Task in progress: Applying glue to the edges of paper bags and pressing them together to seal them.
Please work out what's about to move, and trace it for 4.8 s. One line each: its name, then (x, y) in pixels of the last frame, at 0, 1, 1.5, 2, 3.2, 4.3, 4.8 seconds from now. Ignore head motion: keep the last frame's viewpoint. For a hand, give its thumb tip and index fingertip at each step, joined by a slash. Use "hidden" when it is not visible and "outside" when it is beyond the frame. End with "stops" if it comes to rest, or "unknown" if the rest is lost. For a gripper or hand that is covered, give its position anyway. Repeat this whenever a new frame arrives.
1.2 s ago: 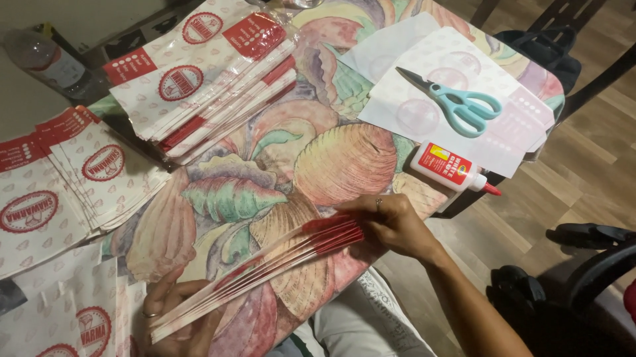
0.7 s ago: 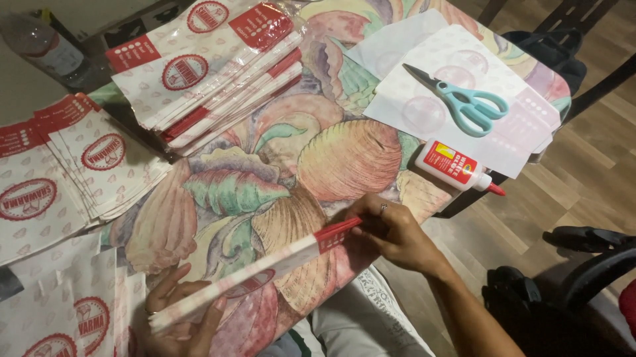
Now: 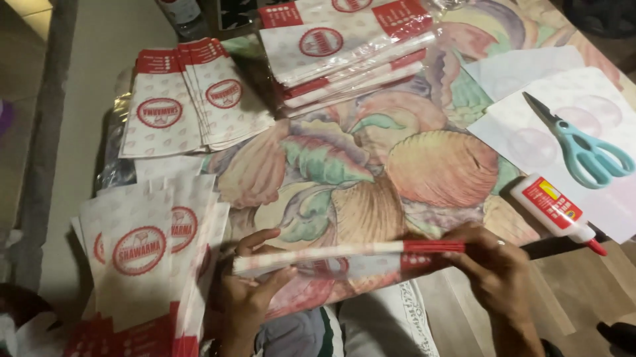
small stack of red and white shawarma paper bags: (348, 258) outside (385, 329) (319, 306) (367, 288) (531, 83) (500, 75)
left hand: (294, 267)/(278, 231) (385, 307)/(386, 305) (385, 293)/(392, 298) (371, 293)/(376, 293) (332, 320)/(314, 263) (347, 129)/(331, 101) unknown
right hand: (443, 255)/(443, 248) (404, 314)/(412, 295) (408, 303)/(407, 299) (449, 276)/(435, 273) (435, 248)/(432, 227) (597, 101)/(623, 92) (564, 91)/(587, 85)

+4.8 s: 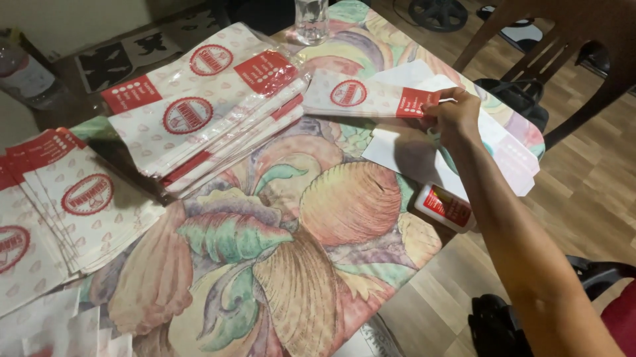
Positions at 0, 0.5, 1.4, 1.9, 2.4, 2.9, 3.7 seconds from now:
small stack of red and white shawarma paper bags: (373, 98) (367, 109) (390, 116) (401, 133) (406, 135) (400, 133) (400, 133)
right hand: (424, 107)/(439, 99) (431, 116)/(432, 105) (464, 107)/(462, 95) (472, 143)/(476, 125) (457, 168)/(464, 121) (463, 176)/(473, 133) (419, 218)/(412, 187)

